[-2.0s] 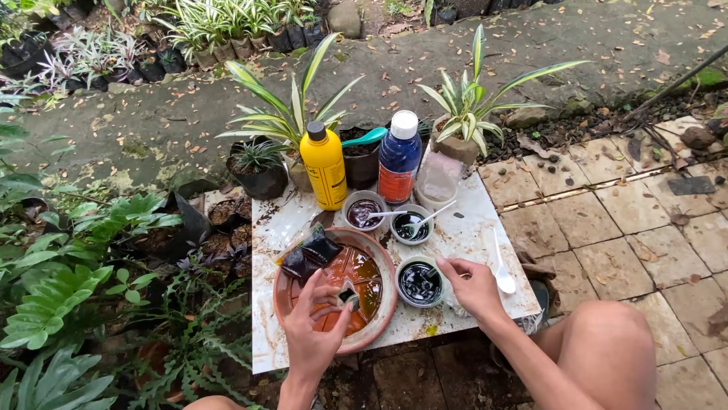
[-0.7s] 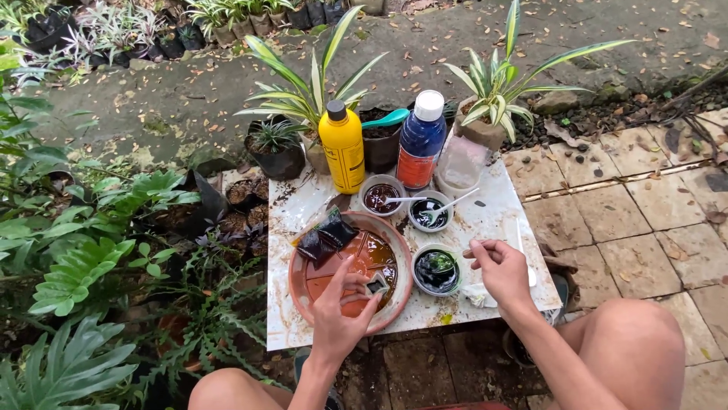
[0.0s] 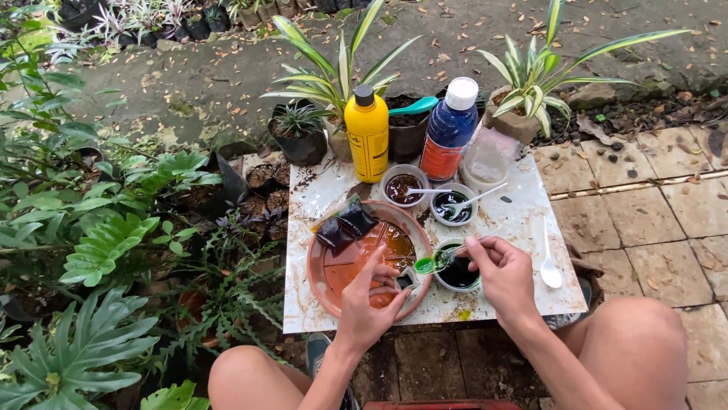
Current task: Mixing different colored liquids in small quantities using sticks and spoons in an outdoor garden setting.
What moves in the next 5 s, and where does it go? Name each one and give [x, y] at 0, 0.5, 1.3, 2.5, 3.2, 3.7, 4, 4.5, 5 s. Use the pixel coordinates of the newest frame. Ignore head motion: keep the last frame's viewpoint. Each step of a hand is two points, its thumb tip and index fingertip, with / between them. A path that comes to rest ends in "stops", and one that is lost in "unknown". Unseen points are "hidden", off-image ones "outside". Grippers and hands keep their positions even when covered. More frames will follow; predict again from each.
clear plastic spoon: [439, 259] [417, 270] [473, 260] [463, 257] [428, 260] [416, 264] [446, 246] [470, 254] [468, 256]
left hand: [409, 293]/[383, 246] [407, 291]/[375, 242] [402, 286]/[367, 242] [406, 288]/[372, 241] [407, 290]/[373, 241] [407, 287]/[370, 241] [405, 286]/[368, 241] stops
right hand: [467, 240]/[461, 247] [431, 280]/[428, 267] [495, 240]/[492, 246] [486, 238]/[482, 243] [453, 246]/[450, 244] [442, 268]/[437, 257] [480, 237]/[477, 235] [499, 235]/[497, 237] [484, 242]/[484, 243]

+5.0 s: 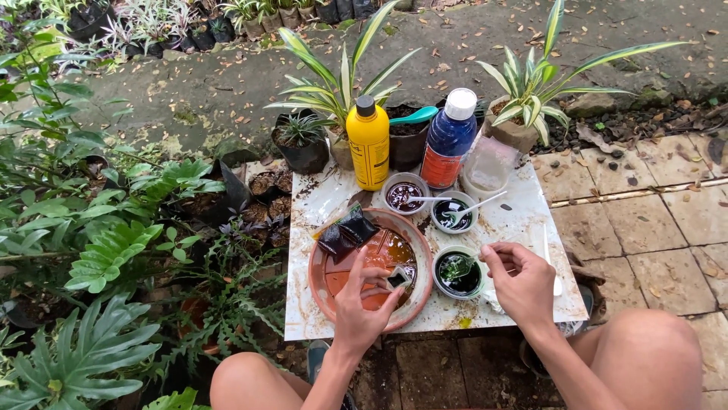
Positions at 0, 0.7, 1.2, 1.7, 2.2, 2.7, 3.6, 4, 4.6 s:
clear plastic spoon: [468, 263] [467, 263] [466, 264] [466, 265] [467, 267] [477, 263] [463, 263] [443, 261] [415, 277]
right hand: [484, 250]/[483, 250] [483, 251]/[485, 251] [483, 251]/[484, 251] [484, 250]/[484, 250] [485, 250]/[487, 250] [498, 251]/[498, 253] [486, 247]/[480, 251] [467, 246]/[463, 252] [429, 291]/[426, 277]

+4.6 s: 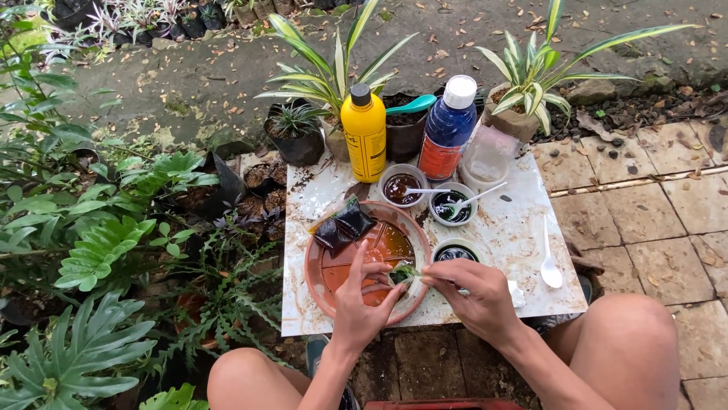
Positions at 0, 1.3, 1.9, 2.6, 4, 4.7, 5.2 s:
clear plastic spoon: [413, 272] [471, 261] [470, 258] stops
left hand: [403, 289]/[364, 242] [400, 287]/[361, 242] [403, 289]/[364, 245] [405, 289]/[366, 246] [406, 292]/[366, 245] [387, 280]/[392, 266] [395, 287]/[396, 276]
right hand: [427, 287]/[424, 272] [480, 252]/[487, 249] [440, 281]/[435, 263] [420, 290]/[416, 270] [419, 291]/[414, 281] [423, 288]/[418, 278] [426, 286]/[420, 277]

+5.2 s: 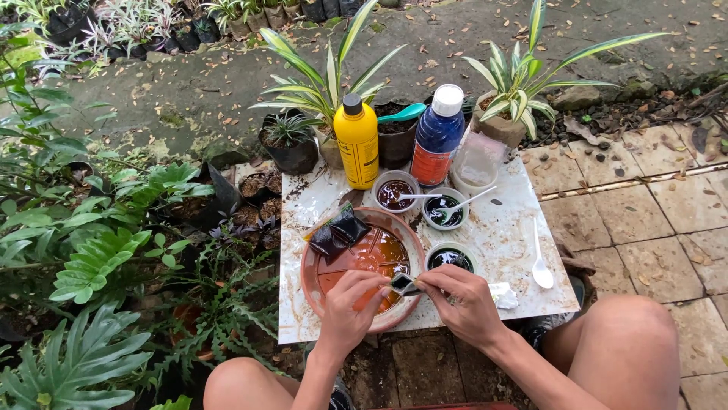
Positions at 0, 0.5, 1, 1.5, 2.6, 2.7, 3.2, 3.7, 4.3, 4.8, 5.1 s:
small clear plastic pouch: [402, 284] [403, 287] [401, 288] [402, 288] [398, 287] [398, 287] [395, 290] [390, 293] [390, 295] [392, 289] [394, 288]
left hand: [389, 291]/[390, 280] [386, 291]/[387, 282] [384, 290]/[385, 280] [386, 292]/[388, 280] [384, 289]/[385, 283] [385, 291]/[386, 283] [382, 293]/[383, 286] [375, 297]/[376, 288] [376, 299]/[376, 289] [378, 290]/[380, 283] [379, 290]/[380, 281]
right hand: [420, 290]/[414, 281] [421, 289]/[414, 280] [420, 291]/[414, 280] [421, 289]/[415, 280] [417, 290]/[410, 282] [416, 291]/[409, 282] [412, 294]/[407, 287] [408, 298]/[403, 290] [409, 299]/[404, 292] [410, 292]/[406, 286] [411, 291]/[407, 285]

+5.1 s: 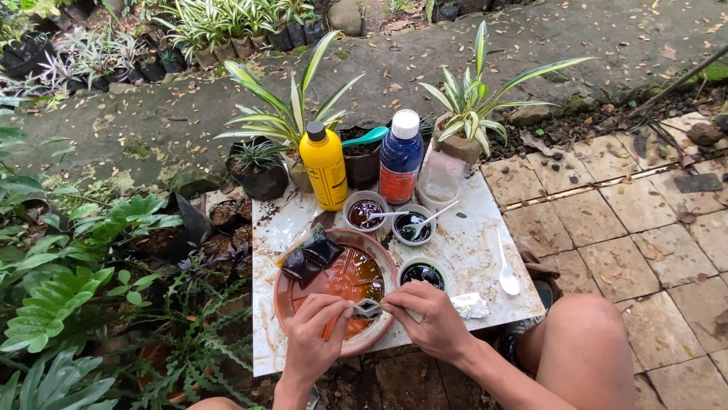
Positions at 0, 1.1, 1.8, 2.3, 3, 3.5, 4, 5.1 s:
left hand: [352, 311]/[353, 302] [355, 315]/[357, 305] [366, 318]/[370, 303] [381, 332]/[371, 300] [369, 320]/[360, 301] [368, 319]/[357, 303] [368, 319]/[359, 300] [367, 320]/[352, 291]
right hand: [384, 309]/[379, 304] [374, 320]/[368, 311] [372, 318]/[368, 308] [375, 315]/[371, 305] [373, 320]/[369, 312] stops

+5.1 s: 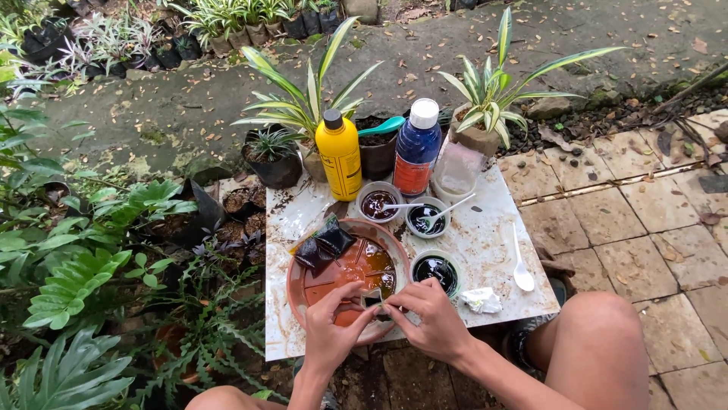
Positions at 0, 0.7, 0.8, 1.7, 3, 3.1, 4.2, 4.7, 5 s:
right hand: [384, 313]/[381, 307] [412, 281]/[409, 274] [445, 253]/[445, 245] [457, 246]/[473, 231] [436, 247]/[440, 243] [435, 249]/[438, 244] [441, 269]/[442, 260] stops

